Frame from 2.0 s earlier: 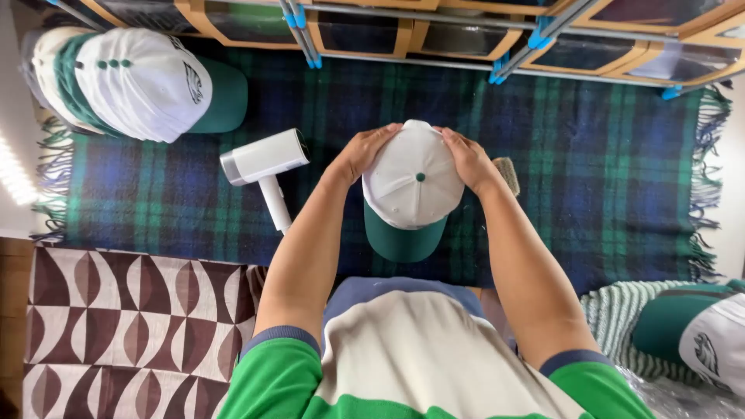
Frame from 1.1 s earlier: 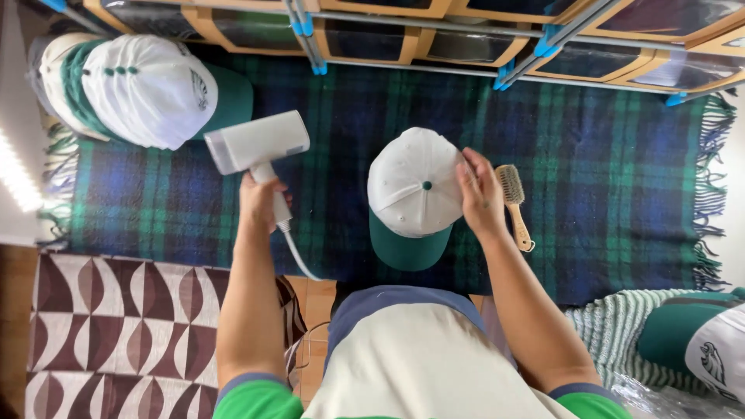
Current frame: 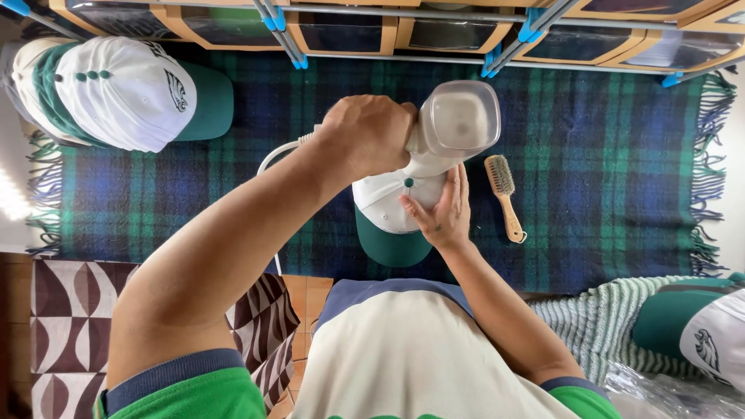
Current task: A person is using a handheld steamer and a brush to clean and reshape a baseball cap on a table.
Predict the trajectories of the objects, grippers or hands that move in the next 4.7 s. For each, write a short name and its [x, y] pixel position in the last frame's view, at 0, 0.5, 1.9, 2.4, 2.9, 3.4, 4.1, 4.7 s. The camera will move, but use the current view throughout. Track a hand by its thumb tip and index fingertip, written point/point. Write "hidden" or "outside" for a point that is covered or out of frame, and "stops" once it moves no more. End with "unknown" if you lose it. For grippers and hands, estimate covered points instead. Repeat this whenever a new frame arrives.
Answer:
white handheld steamer: [452, 128] [465, 136] [453, 128] [427, 123] [384, 100] [456, 113] [440, 118] [326, 105]
left hand: [404, 159]/[402, 139] [416, 158]/[418, 141] [395, 153]/[397, 143] [392, 160]/[382, 130] [360, 148]/[342, 126] [404, 132]/[403, 128] [394, 148]/[390, 137] [319, 135]/[304, 143]
right hand: [400, 201]/[454, 157] [401, 202]/[464, 162] [407, 200]/[480, 160] [402, 202]/[473, 158] [406, 203]/[457, 150] [402, 202]/[450, 149] [408, 202]/[451, 152] [426, 181]/[452, 146]

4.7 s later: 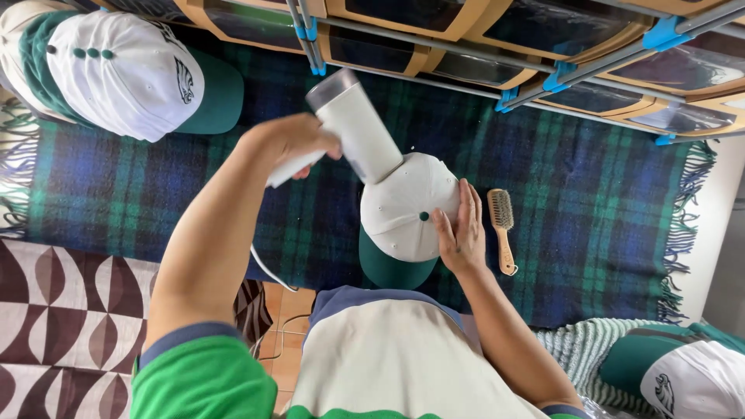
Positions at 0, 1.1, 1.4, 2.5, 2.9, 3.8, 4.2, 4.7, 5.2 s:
white handheld steamer: [353, 130] [337, 138] [414, 146] [470, 169] [462, 124] [408, 180] [431, 162] [392, 188] [320, 177]
left hand: [339, 157]/[320, 161] [327, 174]/[312, 162] [385, 189]/[370, 164] [412, 183]/[413, 175] [423, 150]/[416, 138] [377, 218]/[359, 195] [383, 192]/[377, 177] [361, 223]/[348, 209] [327, 205]/[321, 200]
right hand: [436, 213]/[464, 181] [446, 179]/[447, 162] [449, 176]/[446, 163] [472, 184]/[458, 183] [469, 179]/[449, 177] [447, 170]/[440, 158] [449, 177]/[438, 171] [447, 168]/[441, 161] [449, 166]/[444, 159]

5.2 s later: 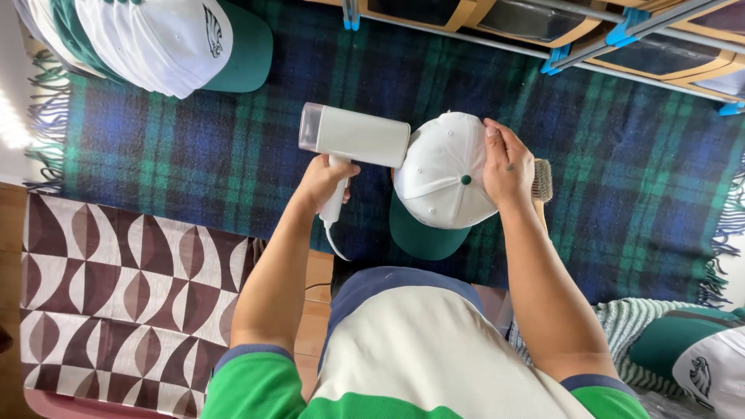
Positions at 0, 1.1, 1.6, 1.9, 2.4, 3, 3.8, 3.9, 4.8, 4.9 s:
white handheld steamer: [352, 139] [349, 159] [377, 165] [460, 137] [503, 114] [351, 144] [355, 134] [367, 114] [536, 131] [502, 131]
left hand: [358, 168]/[352, 163] [355, 186]/[348, 187] [380, 198]/[353, 187] [416, 178]/[401, 156] [440, 144]/[441, 125] [355, 172]/[348, 174] [352, 164]/[346, 163] [359, 148]/[353, 139] [465, 148]/[467, 136] [433, 157]/[438, 142]
right hand: [493, 127]/[487, 120] [492, 127]/[486, 120] [490, 126]/[483, 119] [491, 133]/[480, 123] [502, 141]/[491, 130] [501, 124]/[490, 123] [500, 129]/[490, 125] [497, 128]/[488, 125] [506, 157]/[496, 154] [501, 156]/[489, 152]

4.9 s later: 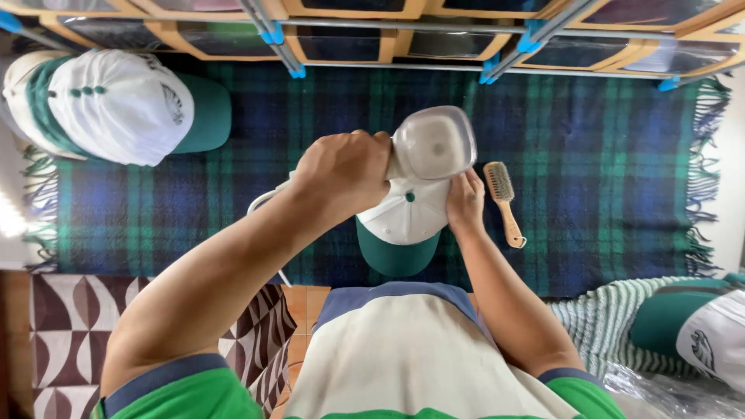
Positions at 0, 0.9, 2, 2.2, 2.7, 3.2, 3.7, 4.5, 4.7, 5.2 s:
white handheld steamer: [431, 147] [290, 184] [453, 153] [452, 146] [453, 144] [453, 101] [502, 137] [494, 185] [487, 190] [493, 191]
left hand: [373, 181]/[378, 166] [314, 223]/[291, 239] [385, 136]/[395, 136] [385, 138]/[393, 137] [384, 139]/[393, 135] [385, 142]/[390, 141] [387, 143]/[395, 141] [409, 137]/[417, 127] [415, 139]/[416, 136] [414, 137]/[414, 135]
right hand: [451, 167]/[443, 164] [438, 206]/[436, 211] [460, 197]/[469, 161] [469, 198]/[472, 162] [465, 193]/[472, 161] [465, 132]/[474, 124] [516, 156]/[517, 178] [500, 221]/[509, 221] [495, 223]/[509, 221] [499, 224]/[518, 225]

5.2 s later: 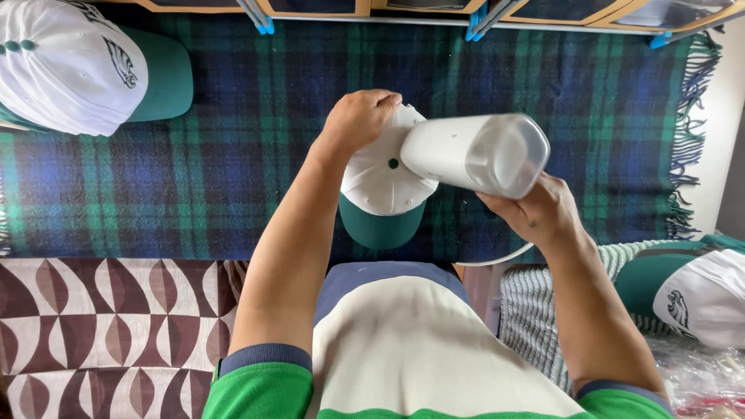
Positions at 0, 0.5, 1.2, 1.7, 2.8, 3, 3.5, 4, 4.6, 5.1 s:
white handheld steamer: [480, 155] [491, 170] [497, 167] [489, 164] [492, 146] [491, 178] [478, 150] [460, 130] [444, 91] [463, 62]
left hand: [396, 98]/[396, 96] [394, 100]/[397, 96] [393, 96]/[396, 96] [392, 95]/[390, 96] [390, 96]/[393, 94] [390, 98]/[393, 97] [394, 99]/[394, 98] [384, 103]/[395, 104] [394, 100]/[398, 112] [396, 104]/[389, 117]
right hand: [486, 190]/[505, 190] [500, 207]/[516, 199] [493, 201]/[489, 215] [495, 189]/[485, 186] [485, 187]/[501, 215] [493, 215]/[513, 219] [475, 194]/[503, 187] [461, 181]/[485, 151] [447, 143]/[467, 116] [468, 100]/[479, 87]

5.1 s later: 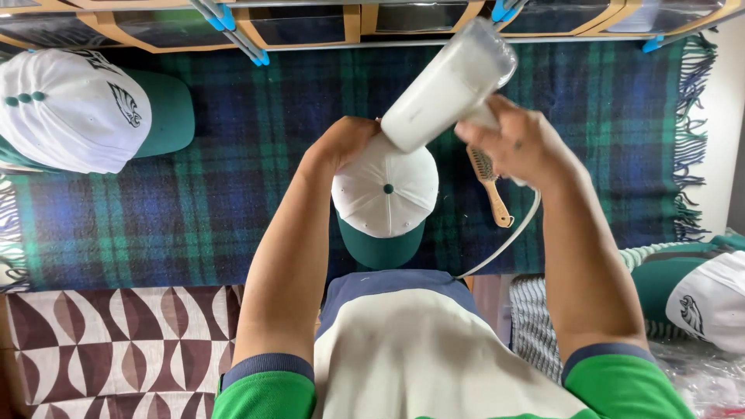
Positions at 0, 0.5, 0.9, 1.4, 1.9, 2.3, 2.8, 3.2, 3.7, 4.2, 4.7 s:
white handheld steamer: [451, 88] [499, 184] [478, 217] [508, 199] [344, 164] [353, 144] [434, 129] [386, 124] [411, 79] [271, 161] [323, 221]
left hand: [389, 128]/[384, 140] [372, 120]/[374, 125] [326, 195]/[330, 177] [335, 234]/[332, 215] [348, 232]/[336, 190] [357, 194]/[332, 170] [396, 173]/[384, 146] [361, 181]/[342, 153] [385, 122]/[368, 113] [281, 203]/[277, 179] [325, 263]/[315, 240]
right hand: [457, 126]/[469, 110] [506, 209]/[494, 206] [478, 243]/[492, 239] [502, 223]/[491, 225] [393, 216]/[407, 193] [399, 212]/[437, 167] [397, 217]/[442, 170] [397, 217]/[442, 168] [402, 216]/[442, 164] [400, 147]/[394, 126] [388, 135]/[382, 120]

